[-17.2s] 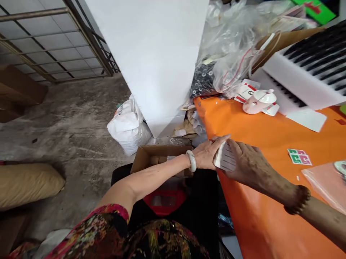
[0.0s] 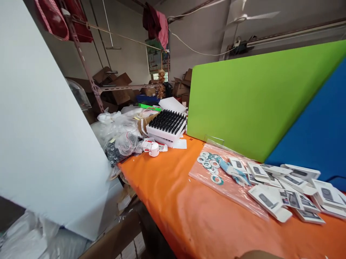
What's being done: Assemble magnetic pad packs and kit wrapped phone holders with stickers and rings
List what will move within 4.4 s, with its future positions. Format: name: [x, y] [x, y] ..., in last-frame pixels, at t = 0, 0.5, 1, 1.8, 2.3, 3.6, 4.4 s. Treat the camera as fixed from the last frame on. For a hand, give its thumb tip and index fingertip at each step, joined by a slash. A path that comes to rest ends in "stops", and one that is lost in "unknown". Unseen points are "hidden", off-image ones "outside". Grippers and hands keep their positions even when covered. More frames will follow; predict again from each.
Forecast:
large clear zip bag: [227, 177] [227, 177] [227, 177] [227, 177] [227, 177] [225, 181] [231, 164]
small blue plastic packet: [234, 172] [234, 172] [234, 172] [225, 163] [261, 180] hidden [299, 227]
pile of white product boxes: [281, 191] [281, 191] [281, 191] [280, 182] [323, 209] outside outside

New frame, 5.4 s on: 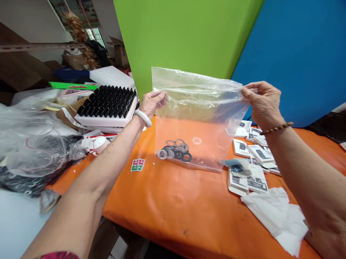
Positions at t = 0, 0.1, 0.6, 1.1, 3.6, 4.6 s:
large clear zip bag: [195, 119] [196, 113] [195, 93] [162, 137] outside [26, 130]
left hand: [168, 92]/[167, 94] [167, 88]/[167, 91] [163, 76]/[165, 80] [111, 78]/[108, 85] outside [177, 147]/[180, 145]
right hand: [239, 89]/[244, 90] [244, 85]/[249, 85] [258, 74]/[259, 75] [210, 133]/[206, 135] [202, 174]/[203, 172] [178, 147]/[176, 144]

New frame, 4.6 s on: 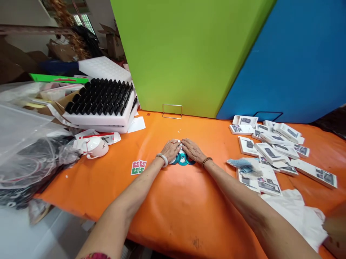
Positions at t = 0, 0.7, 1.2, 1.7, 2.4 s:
pile of teal and white rings: [182, 156] [192, 187] [191, 184] stops
left hand: [181, 146]/[183, 144] [199, 174]/[199, 175] [167, 176]/[168, 171] [157, 194]/[154, 183] [157, 194]/[155, 185]
right hand: [182, 146]/[179, 143] [198, 176]/[192, 170] [241, 226]/[234, 205] [252, 243]/[244, 223] [252, 246]/[243, 230]

